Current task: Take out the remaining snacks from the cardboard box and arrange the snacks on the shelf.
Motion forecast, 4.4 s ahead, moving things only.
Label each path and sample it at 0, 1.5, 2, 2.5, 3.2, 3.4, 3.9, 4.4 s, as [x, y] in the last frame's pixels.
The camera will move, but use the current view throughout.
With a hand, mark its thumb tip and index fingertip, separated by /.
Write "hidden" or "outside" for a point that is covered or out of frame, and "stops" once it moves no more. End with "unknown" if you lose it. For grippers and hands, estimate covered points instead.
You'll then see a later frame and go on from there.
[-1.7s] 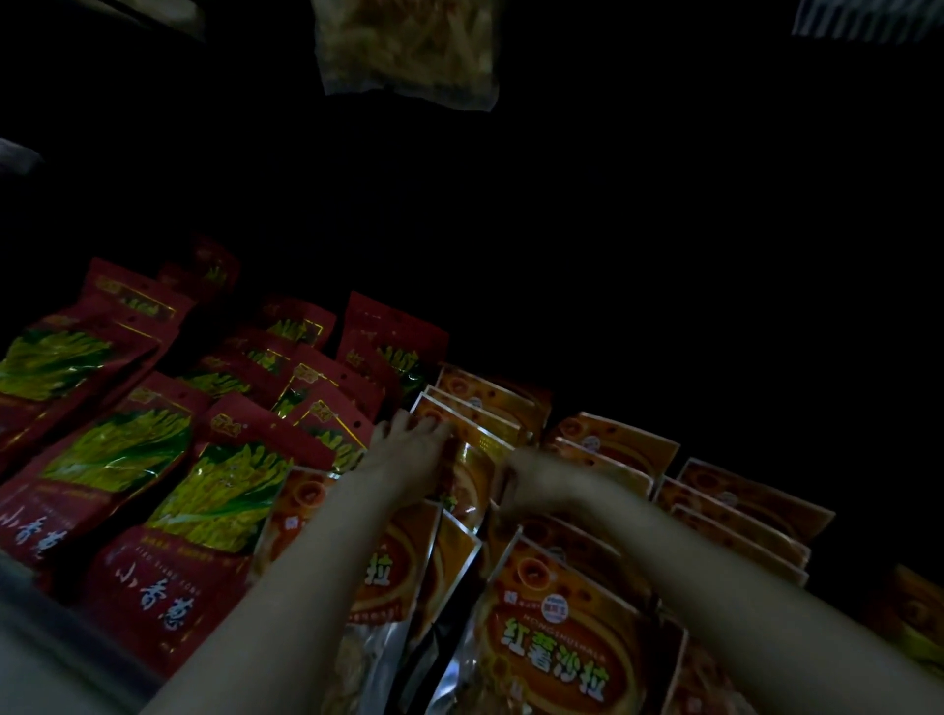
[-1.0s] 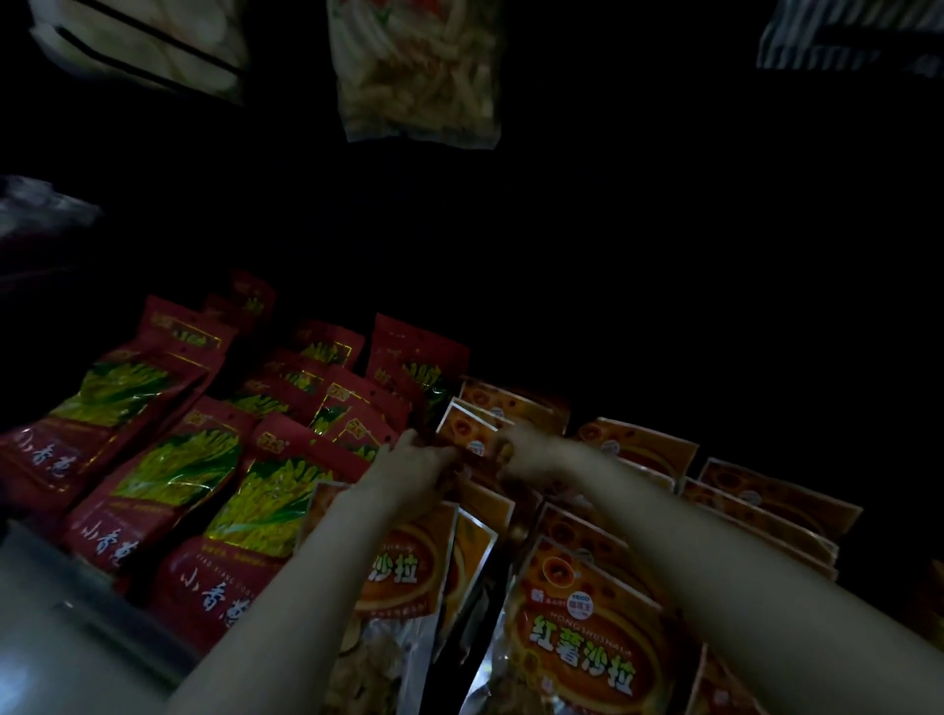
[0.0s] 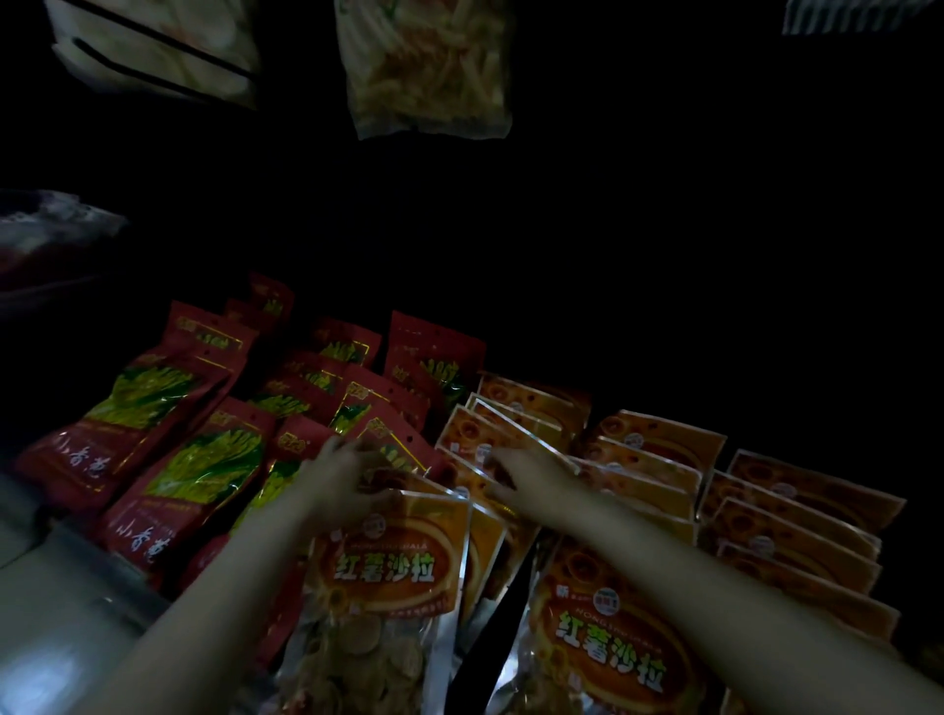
orange sweet potato snack bag: [376, 597] [442, 601] [422, 607] [404, 612] [428, 613] [429, 621] [442, 613] [442, 613]
orange sweet potato snack bag: [481, 557] [477, 495] [457, 503] [435, 510] [492, 511] stops
orange sweet potato snack bag: [499, 523] [476, 452] [504, 498] [504, 498] [486, 471] [491, 470] [502, 473] [527, 477]
orange sweet potato snack bag: [479, 439] [479, 439] [479, 439] [479, 439] [479, 439] [502, 446] [483, 427] [507, 415]
left hand: [400, 492]/[397, 461] [440, 461]/[449, 434] unknown
right hand: [482, 480]/[479, 457] [502, 454]/[502, 454] unknown

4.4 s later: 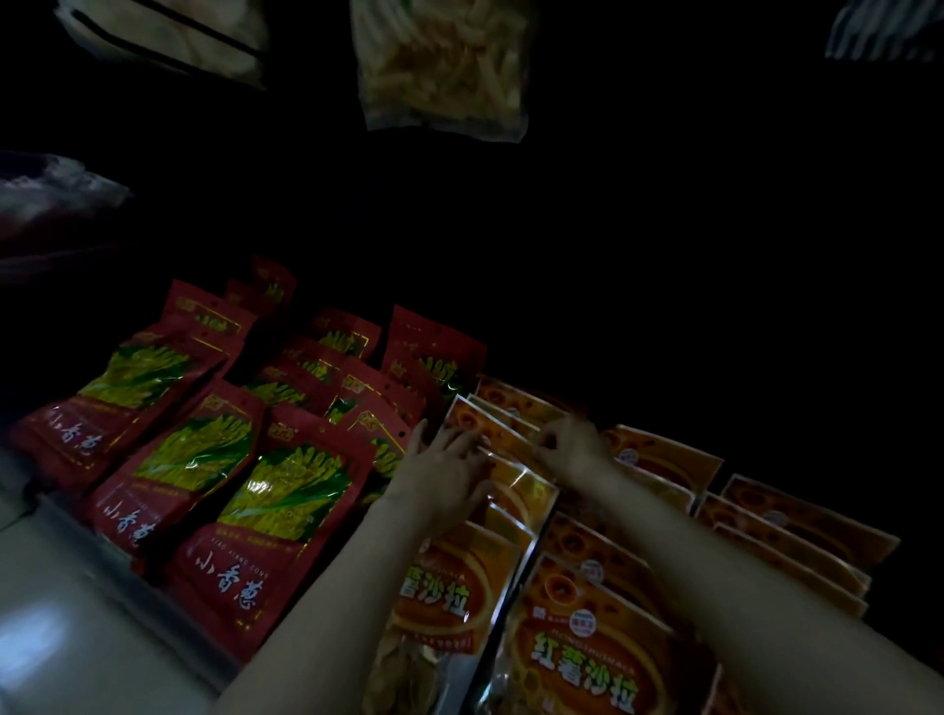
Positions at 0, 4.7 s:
orange sweet potato snack bag: [516, 491] [424, 439]
orange sweet potato snack bag: [499, 435] [461, 421]
red scallion snack bag: [435, 357] [407, 360]
left hand: [493, 475]/[492, 443] [382, 366]/[389, 362]
right hand: [534, 441]/[534, 445] [461, 348]/[447, 336]

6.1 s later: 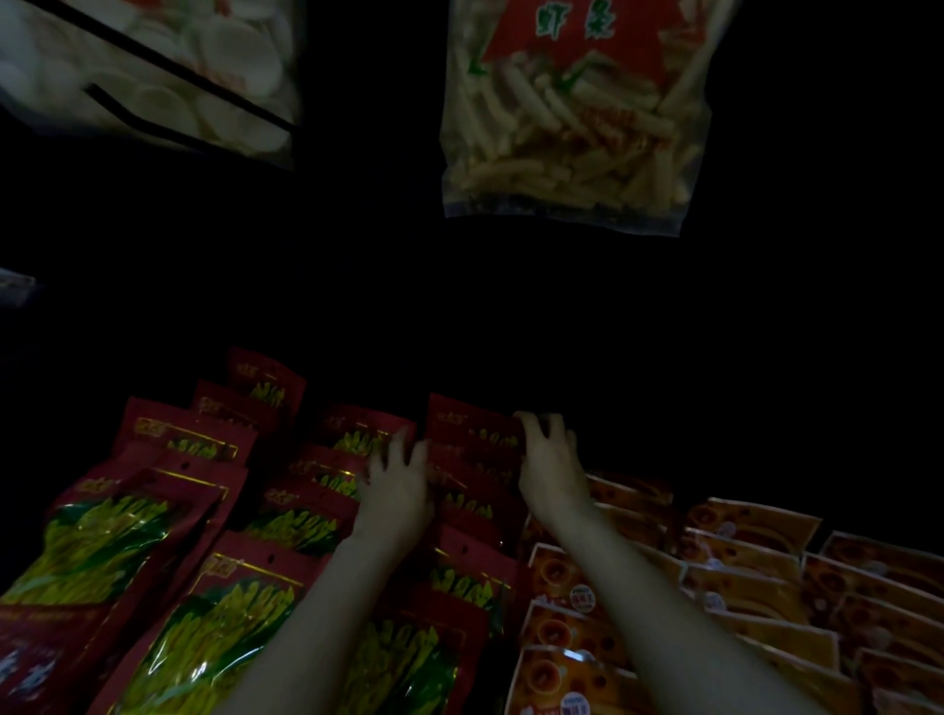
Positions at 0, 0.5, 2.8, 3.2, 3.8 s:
red scallion snack bag: [476, 432] [473, 453] [483, 436] stops
red scallion snack bag: hidden hidden [417, 518] [426, 517] [436, 524]
left hand: [425, 480]/[426, 427] [428, 496]/[443, 433] [363, 515]/[358, 486] [371, 523]/[369, 506] [370, 509]/[360, 499]
right hand: [532, 457]/[519, 400] [534, 459]/[504, 439] [457, 526]/[463, 512] unknown

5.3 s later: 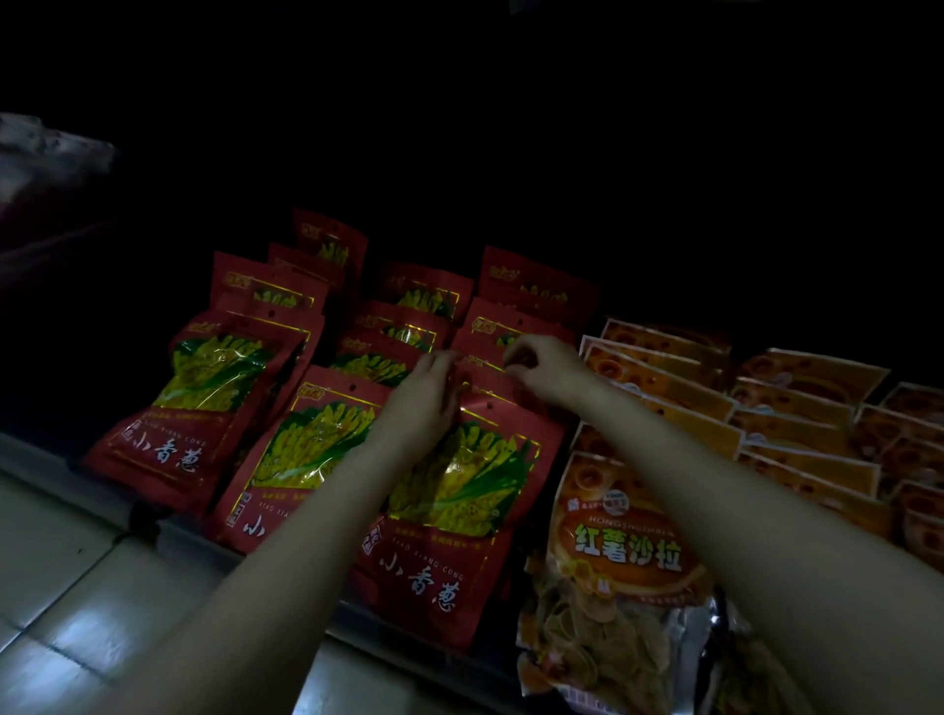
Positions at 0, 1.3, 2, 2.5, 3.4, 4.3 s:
red scallion snack bag: [494, 361] [520, 372] hidden hidden hidden hidden
red scallion snack bag: [372, 364] [364, 364] [367, 348] [383, 361] [375, 355] [370, 340]
red scallion snack bag: [302, 457] [333, 468] [319, 425] [302, 424] [302, 424] [308, 395]
left hand: [456, 381]/[455, 349] [386, 427]/[345, 348] [312, 345]/[314, 324] [354, 364]/[366, 327] [355, 358]/[355, 351] [352, 345]/[351, 328]
right hand: [510, 368]/[501, 361] [380, 369]/[405, 331] [419, 343]/[408, 330] [408, 331]/[414, 296] [406, 352]/[415, 323] [408, 320]/[417, 308]

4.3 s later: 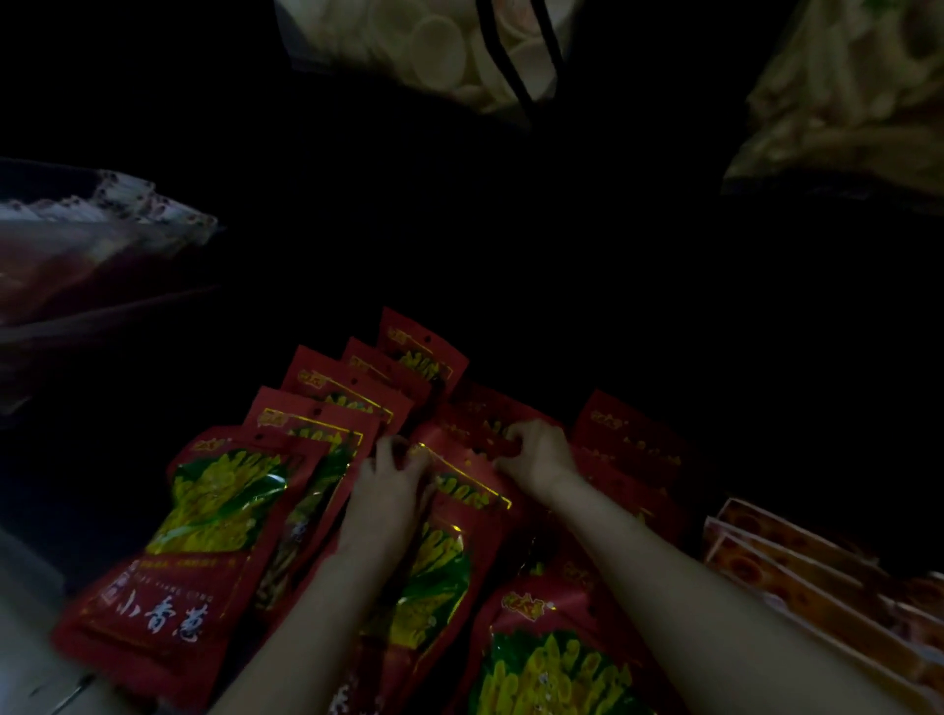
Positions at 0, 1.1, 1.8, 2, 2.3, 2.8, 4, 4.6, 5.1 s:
red scallion snack bag: [465, 486] hidden [422, 485] stops
red scallion snack bag: [420, 590] [365, 596] stops
red scallion snack bag: [199, 545] [235, 510] [248, 498] [249, 496] [253, 516] [248, 498] [238, 518] [211, 548] [208, 522]
red scallion snack bag: [317, 442] [338, 445] [352, 433] [353, 430] [345, 432] [350, 438] [350, 479] [325, 461] [323, 426]
left hand: [430, 478]/[429, 454] [312, 510]/[233, 416] [348, 499]/[284, 414] [356, 498]/[299, 417] [379, 512]/[322, 411] [364, 505]/[321, 406] [313, 412]/[330, 402] [292, 449]/[279, 452] [274, 539]/[246, 440]
right hand: [495, 456]/[502, 441] [377, 454]/[388, 436] [379, 434]/[389, 436] [370, 414]/[390, 406] [367, 436]/[391, 418] [399, 383]/[443, 337] [380, 410]/[394, 373] [298, 494]/[326, 460] [329, 441]/[321, 398]

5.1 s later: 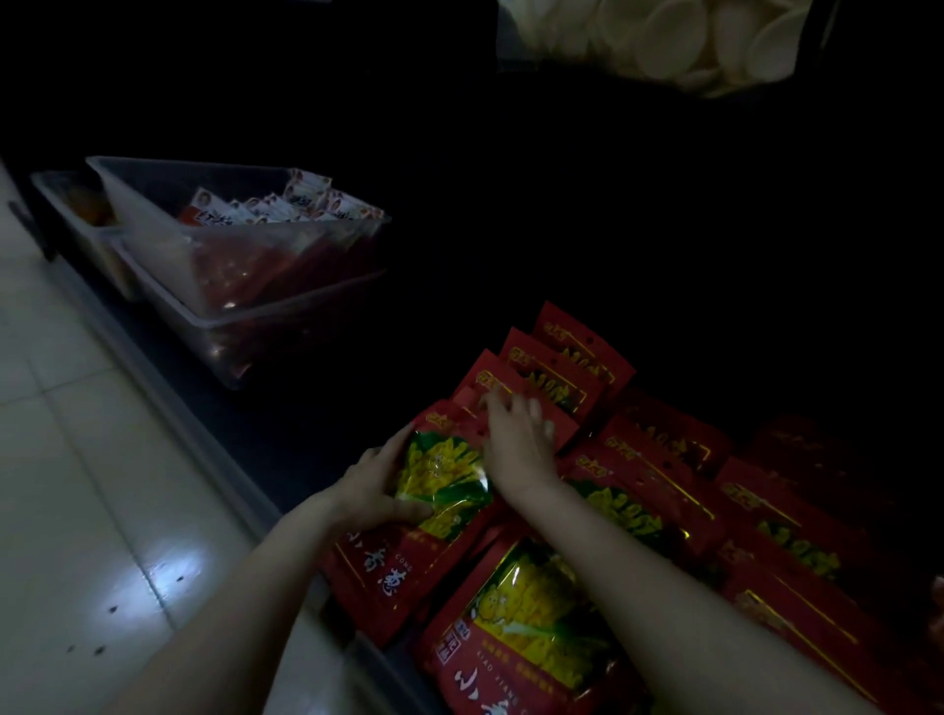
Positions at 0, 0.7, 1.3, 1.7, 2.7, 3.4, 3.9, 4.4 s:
red scallion snack bag: [619, 506] [619, 506] [619, 506] [619, 506] [619, 506] [619, 506] [664, 507] [666, 504]
red scallion snack bag: [420, 504] [438, 525] [453, 517] [451, 512] [483, 493] stops
red scallion snack bag: [479, 413] [526, 437] [526, 437] [523, 439] [535, 438] [553, 424] stops
red scallion snack bag: [516, 398] [516, 398] [516, 398] [516, 398] [531, 391] [542, 402] [535, 393] [535, 393]
red scallion snack bag: [552, 376] [552, 376] [552, 376] [552, 376] [552, 376] [549, 354] stops
left hand: [444, 515]/[412, 418] [421, 559]/[427, 439] [539, 517]/[491, 417] [519, 466]/[478, 390] [517, 409]/[474, 365] [520, 378]/[493, 339] [612, 510]/[612, 458] [580, 505]/[583, 488]
right hand: [489, 429]/[481, 387] [463, 567]/[467, 459] [587, 514]/[582, 483] [561, 451]/[573, 411] [554, 444]/[559, 420] [604, 396]/[596, 343] [689, 497]/[681, 470] [684, 474]/[690, 440]

